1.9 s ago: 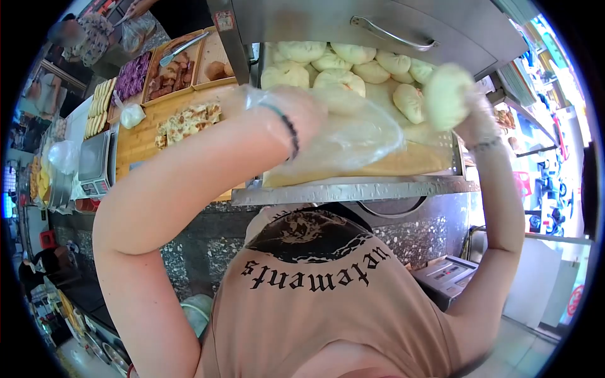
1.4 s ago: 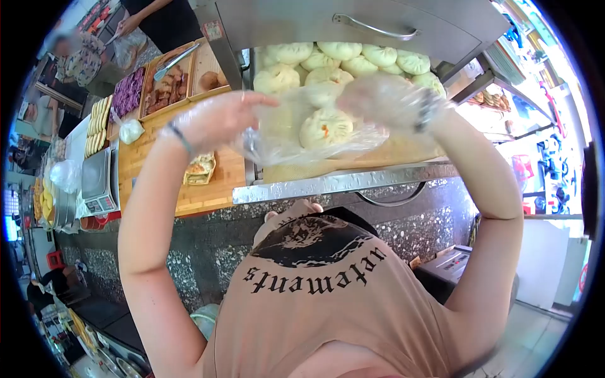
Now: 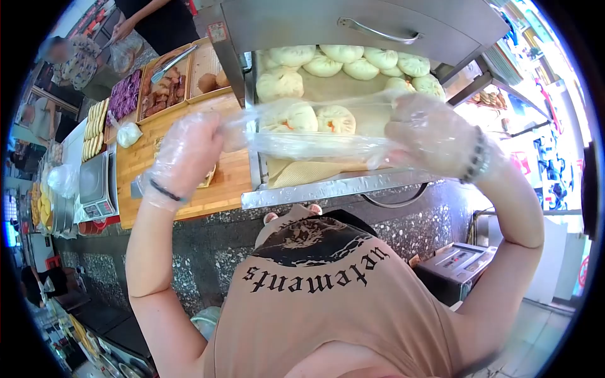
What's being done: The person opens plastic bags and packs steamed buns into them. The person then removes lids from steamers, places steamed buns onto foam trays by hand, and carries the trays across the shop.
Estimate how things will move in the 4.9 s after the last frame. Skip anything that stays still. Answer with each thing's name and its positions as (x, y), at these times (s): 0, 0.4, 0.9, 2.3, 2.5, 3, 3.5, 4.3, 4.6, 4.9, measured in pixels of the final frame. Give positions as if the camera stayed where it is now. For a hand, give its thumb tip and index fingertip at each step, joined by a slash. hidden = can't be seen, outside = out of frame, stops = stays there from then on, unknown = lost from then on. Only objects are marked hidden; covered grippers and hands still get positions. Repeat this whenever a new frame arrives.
clear plastic bag: (310, 129) (327, 113) (322, 97) (131, 249) (128, 261) (97, 201) (118, 170) stops
round white pleated bun: (288, 121) (294, 142) (296, 130) (147, 259) (127, 241) (98, 209) (118, 172) stops
round white pleated bun: (335, 124) (343, 132) (350, 128) hidden hidden (96, 194) (122, 163) (131, 171) stops
left hand: (213, 128)/(213, 128) (202, 42)/(221, 38) (410, 17)/(394, 27) (98, 262)/(99, 252) (108, 256)/(103, 243) (76, 224)/(74, 214) (99, 184)/(100, 184) (58, 177)/(55, 170) (49, 174)/(48, 171) (49, 174)/(48, 172)
right hand: (393, 143)/(404, 131) (446, 122)/(440, 111) (382, 6)/outside (130, 274)/(116, 260) (117, 269)/(113, 263) (91, 199)/(87, 179) (110, 174)/(108, 156) (108, 174)/(110, 164) (100, 182)/(101, 171) (102, 191)/(103, 179)

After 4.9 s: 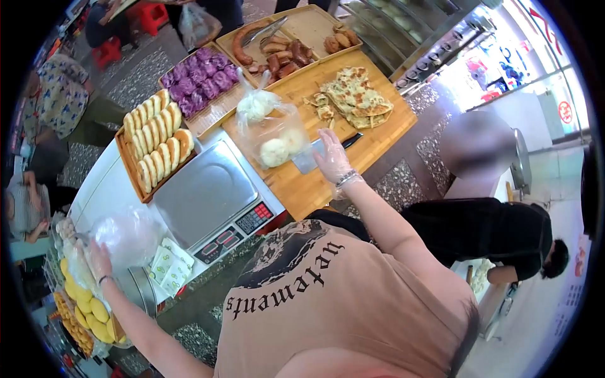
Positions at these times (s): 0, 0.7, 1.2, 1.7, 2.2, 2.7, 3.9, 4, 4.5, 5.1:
clear plastic bag: (121, 238) (84, 246) (237, 223) (414, 139) (429, 116) (439, 107) (471, 73) (475, 76) (489, 88) (496, 77)
left hand: (92, 241)/(86, 240) (62, 253)/(58, 248) (261, 212)/(260, 209) (435, 143)/(429, 132) (441, 41)/(436, 23) (446, 88)/(432, 75) (481, 63)/(480, 62) (483, 66)/(481, 65) (495, 83)/(492, 82) (500, 64)/(500, 65)
right hand: (318, 153)/(323, 131) (323, 157)/(322, 140) (269, 211)/(255, 176) (441, 127)/(436, 125) (457, 107)/(452, 105) (457, 98)/(452, 97) (482, 69)/(482, 68) (486, 72)/(486, 71) (495, 82)/(495, 79) (502, 80)/(501, 80)

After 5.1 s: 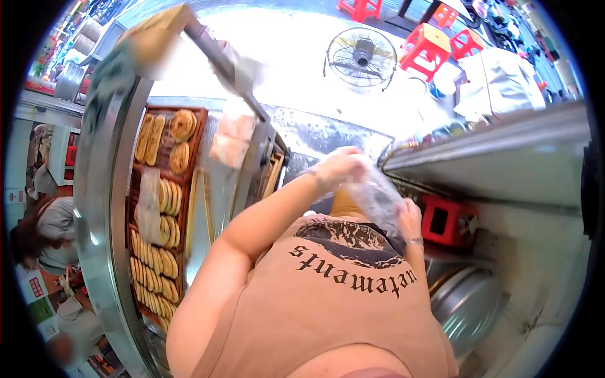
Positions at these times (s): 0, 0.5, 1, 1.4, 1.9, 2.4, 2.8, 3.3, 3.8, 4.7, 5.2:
clear plastic bag: (375, 194) outside outside (116, 15) (85, 38) (68, 61) (66, 60) (60, 69) (70, 57) (66, 73) (62, 75)
domed metal steamer lid: hidden hidden hidden hidden hidden (62, 86) (62, 86) (62, 86) (63, 85) (48, 100) (48, 101)
left hand: (362, 163)/(366, 167) outside outside (108, 18)/(108, 20) (79, 48)/(80, 50) (71, 61)/(68, 65) (63, 71)/(63, 72) (60, 67)/(61, 68) (56, 83)/(54, 85) (40, 99)/(40, 101) (40, 101)/(39, 103)
right hand: (398, 206)/(397, 205) outside outside (124, 9)/(124, 14) (90, 25)/(87, 32) (66, 63)/(65, 63) (68, 58)/(67, 59) (58, 70)/(58, 71) (69, 55)/(69, 55) (66, 73)/(66, 73) (61, 77)/(61, 78)

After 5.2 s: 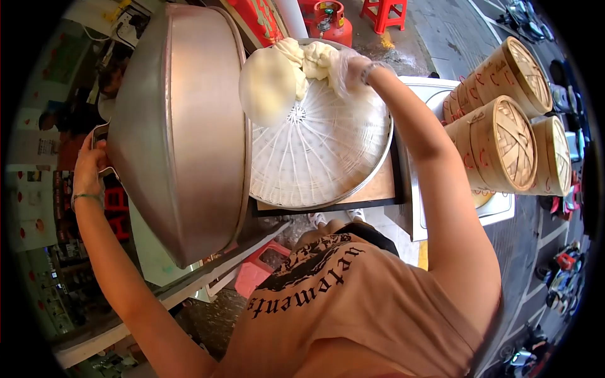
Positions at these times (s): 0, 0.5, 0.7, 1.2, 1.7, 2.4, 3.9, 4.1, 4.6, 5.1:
clear plastic bag: (346, 72) (345, 85) (350, 89) (357, 130) (429, 205) (407, 196) (372, 150) (448, 174) (442, 184) (398, 203)
domed metal steamer lid: (175, 134) (185, 136) (192, 139) (219, 129) (282, 110) (294, 123) (285, 111) (294, 108) (291, 123) (284, 127)
twisted steamed bun: (338, 68) (334, 85) (334, 87) (345, 133) (432, 193) (410, 179) hidden (451, 169) (451, 180) (385, 193)
twisted steamed bun: hidden hidden hidden (334, 117) (425, 149) (390, 137) hidden hidden hidden hidden
left hand: (101, 155)/(101, 130) (105, 153)/(103, 128) (106, 155)/(106, 128) (125, 109)/(125, 90) (248, 63)/(250, 56) (286, 74)/(281, 65) (211, 61)/(211, 43) (241, 60)/(241, 40) (284, 76)/(279, 67) (303, 176)/(321, 169)
right hand: (333, 77)/(329, 66) (332, 87)/(328, 70) (335, 89)/(332, 72) (351, 117)/(346, 113) (434, 179)/(436, 151) (374, 174)/(387, 142) (359, 147)/(362, 140) (470, 176)/(458, 150) (455, 160)/(440, 149) (358, 159)/(345, 152)

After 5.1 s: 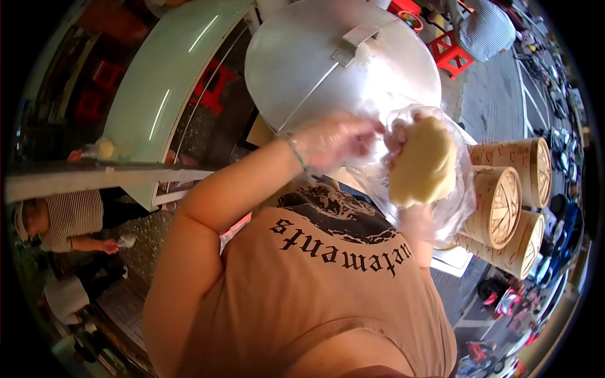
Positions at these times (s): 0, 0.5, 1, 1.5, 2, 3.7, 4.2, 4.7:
clear plastic bag: (427, 178) (241, 176) (159, 307) (136, 325) (100, 276) hidden hidden hidden
twisted steamed bun: (423, 163) (248, 158) (160, 304) (139, 324) (104, 278) hidden hidden hidden
left hand: (365, 108)/(374, 116) (244, 210)/(229, 204) (147, 329)/(144, 322) (121, 339)/(122, 337) (85, 287)/(86, 285) (140, 323)/(142, 321) (163, 344)/(164, 341) outside/(225, 377)
right hand: (418, 123)/(405, 114) (247, 169)/(243, 150) (163, 287)/(158, 280) (140, 305)/(141, 304) (108, 262)/(106, 259) (105, 158)/(105, 160) (140, 335)/(142, 336) (166, 342)/(164, 335)

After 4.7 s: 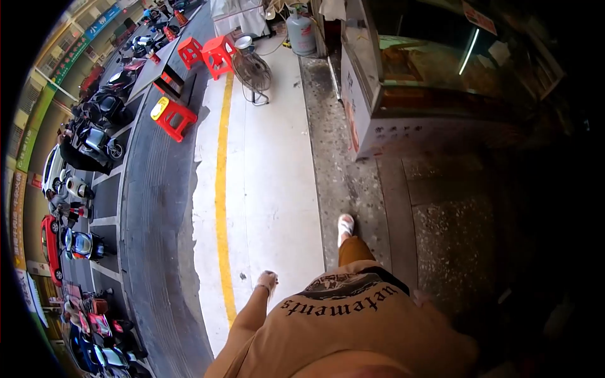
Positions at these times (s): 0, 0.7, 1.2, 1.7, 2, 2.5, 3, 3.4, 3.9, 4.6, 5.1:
left hand: (276, 275)/(277, 276) (248, 110)/(250, 113) (265, 34)/(266, 36) (300, 11)/(300, 14) (348, 4)/(348, 6) (380, 13)/(379, 15) (453, 17)/(454, 18) (458, 25)/(457, 27) (501, 38)/(501, 39) (532, 47)/(533, 50) (539, 65)/(538, 66)
right hand: (408, 286)/(413, 292) (296, 35)/(297, 38) outside outside outside outside (458, 44)/(457, 49) (492, 50)/(492, 54) (517, 48)/(517, 52) (538, 48)/(537, 47) (548, 74)/(548, 75)

